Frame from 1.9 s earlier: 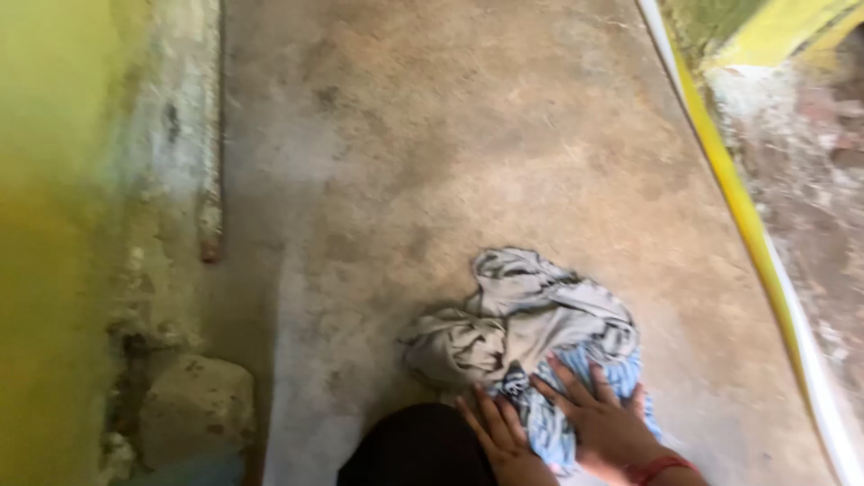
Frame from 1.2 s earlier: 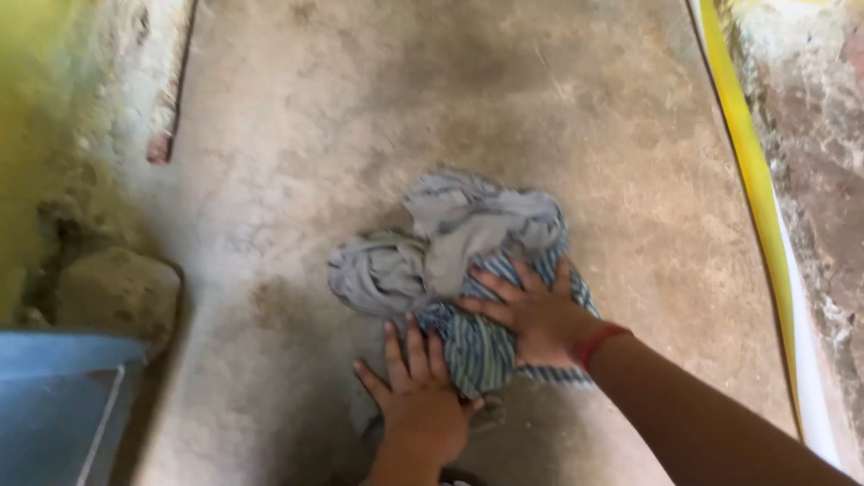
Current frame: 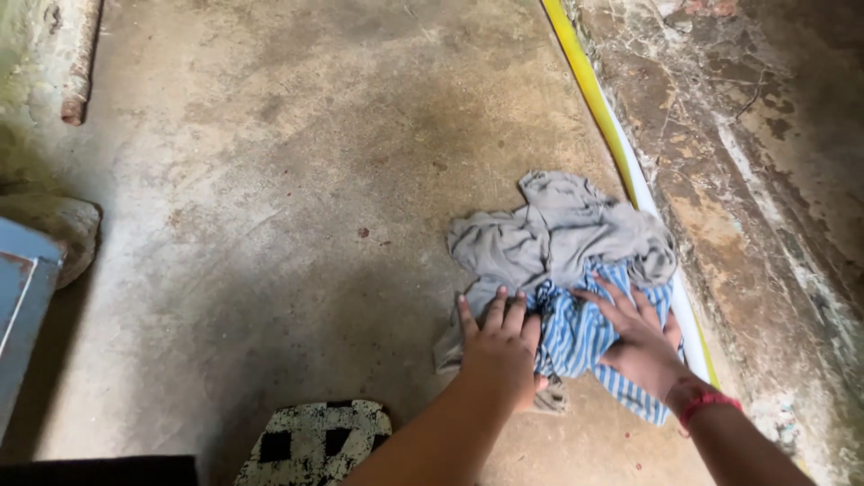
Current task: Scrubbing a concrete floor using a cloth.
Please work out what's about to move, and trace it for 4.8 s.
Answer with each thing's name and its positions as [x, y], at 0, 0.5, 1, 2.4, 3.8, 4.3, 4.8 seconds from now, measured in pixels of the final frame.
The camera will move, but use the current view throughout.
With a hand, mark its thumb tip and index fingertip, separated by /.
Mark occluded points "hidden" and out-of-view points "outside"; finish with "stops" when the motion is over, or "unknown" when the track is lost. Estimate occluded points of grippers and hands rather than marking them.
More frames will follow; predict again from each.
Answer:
bundle of grey and blue-striped cloth: [564, 286] [620, 432] [651, 369] [497, 226] [404, 294] outside outside
left hand: [543, 383]/[532, 318] outside [599, 388]/[559, 358] [417, 299]/[458, 231] [314, 380]/[339, 340] unknown
right hand: [601, 364]/[570, 292] outside/[653, 465] [696, 362]/[698, 363] [463, 269]/[497, 210] [349, 321]/[401, 238] outside outside

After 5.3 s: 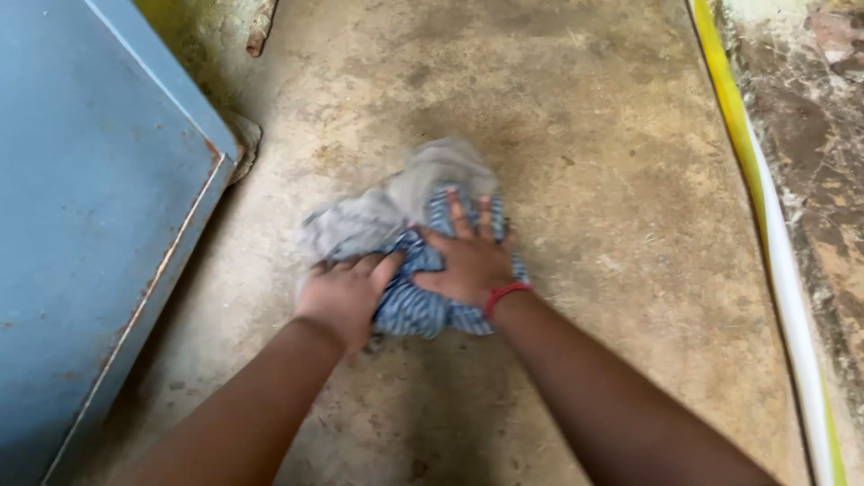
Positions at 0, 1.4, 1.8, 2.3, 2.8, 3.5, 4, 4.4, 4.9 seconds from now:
bundle of grey and blue-striped cloth: [412, 246] [258, 333] [257, 358] [320, 275] [506, 367] [273, 364] [270, 340] [394, 317] [332, 361]
left hand: [362, 327]/[394, 256] [233, 347]/[249, 322] [208, 348]/[219, 338] [221, 289]/[268, 247] [245, 292]/[299, 251] [245, 292]/[268, 259] [227, 288]/[258, 256] [222, 283]/[263, 249] [238, 280]/[272, 250]
right hand: [408, 287]/[408, 231] [191, 479]/[218, 371] [187, 467]/[205, 358] [277, 330]/[327, 268] [451, 360]/[518, 361] [187, 449]/[232, 395] [268, 417]/[288, 357] [353, 365]/[407, 328] [262, 396]/[323, 364]

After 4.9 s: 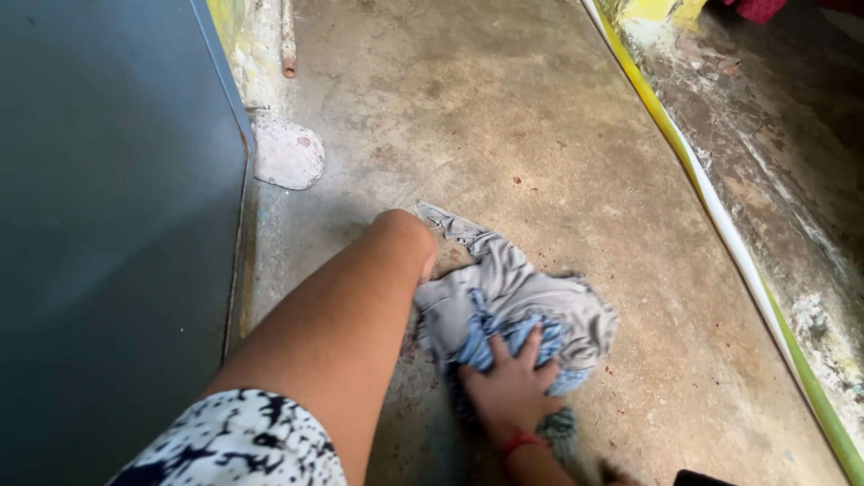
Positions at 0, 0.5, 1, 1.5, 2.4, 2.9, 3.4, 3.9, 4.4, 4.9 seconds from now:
bundle of grey and blue-striped cloth: [516, 324] [454, 350] [439, 260] [424, 196] [319, 348] [367, 247] [383, 149] [391, 111] [397, 75] [393, 53]
left hand: [397, 276]/[408, 250] [384, 267]/[399, 242] [378, 251]/[398, 234] [317, 215]/[345, 195] [306, 228]/[322, 211] [344, 213]/[347, 181] [416, 204]/[380, 138] [416, 148]/[377, 105] [411, 110]/[383, 73] [404, 83]/[382, 51]
right hand: [460, 368]/[496, 333] [351, 359]/[400, 327] [373, 245]/[429, 230] [396, 233]/[405, 188] [367, 433]/[306, 396] [394, 293]/[360, 255] [404, 185]/[387, 159] [404, 138]/[391, 116] [405, 97]/[394, 80] [400, 71]/[392, 56]

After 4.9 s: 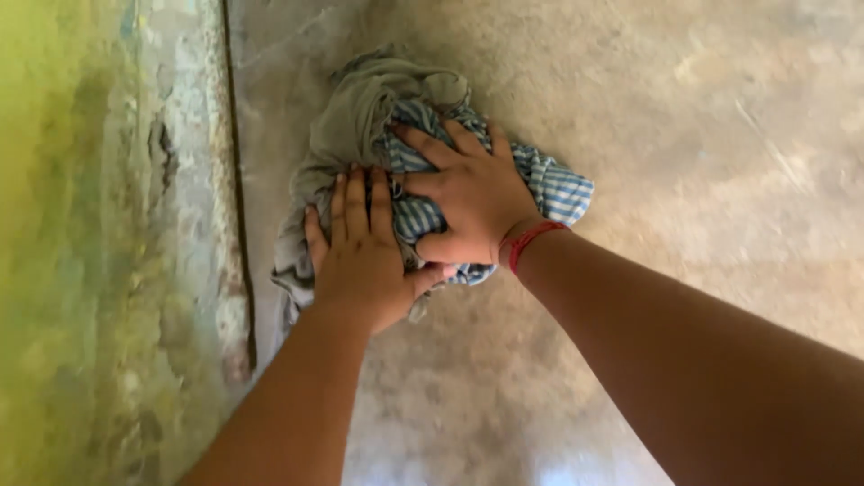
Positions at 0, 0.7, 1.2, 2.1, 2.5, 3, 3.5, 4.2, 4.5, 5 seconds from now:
bundle of grey and blue-striped cloth: [405, 175] [399, 10] outside outside outside outside outside [652, 94] [484, 14] [425, 159]
left hand: [445, 266]/[374, 170] [428, 81]/outside [425, 60]/outside [446, 70]/outside [452, 63]/outside outside [457, 23]/outside [584, 174]/[641, 61] [479, 110]/outside [444, 255]/[371, 180]
right hand: [430, 245]/[403, 187] [420, 58]/[402, 12] [420, 30]/outside [439, 45]/outside [448, 39]/outside outside outside [590, 166]/[635, 109] [466, 94]/[468, 18] [441, 255]/[405, 181]

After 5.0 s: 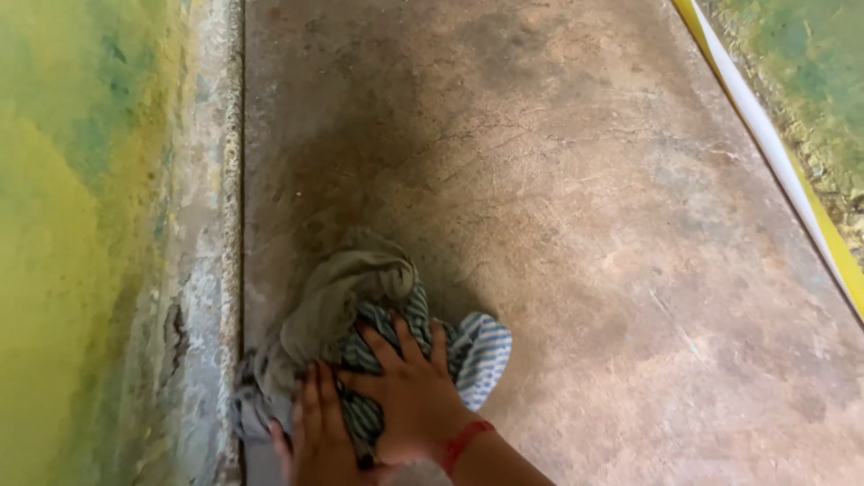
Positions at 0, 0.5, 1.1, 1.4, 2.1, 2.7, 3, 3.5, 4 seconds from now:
bundle of grey and blue-striped cloth: [367, 354] outside outside outside outside outside outside outside outside
right hand: [375, 458]/[346, 383] outside outside outside outside outside outside outside outside

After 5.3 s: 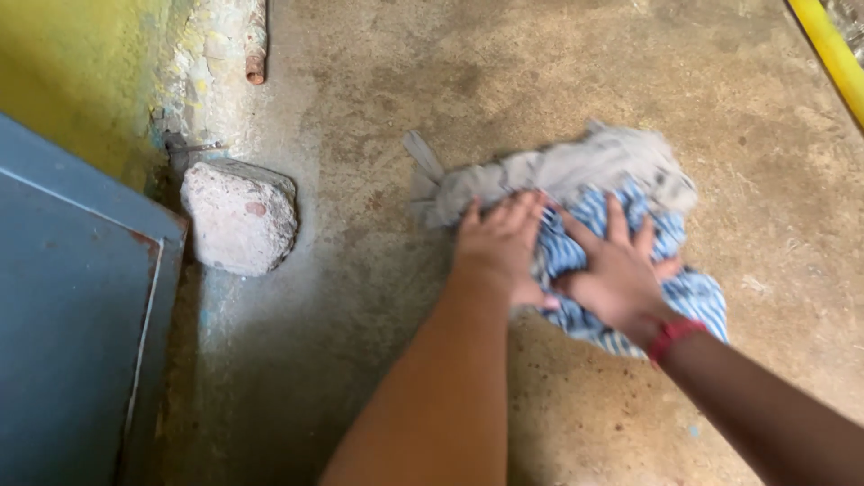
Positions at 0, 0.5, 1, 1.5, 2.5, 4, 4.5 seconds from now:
bundle of grey and blue-striped cloth: [587, 229] [414, 261] outside outside [524, 194] [465, 420] [469, 301]
left hand: [556, 316]/[540, 196] [437, 373]/[354, 267] outside outside [500, 243]/[460, 145] outside/[364, 402] [470, 417]/[376, 276]
right hand: [546, 290]/[556, 206] [427, 363]/[376, 279] outside outside [499, 237]/[504, 175] outside/[440, 431] [513, 419]/[454, 300]

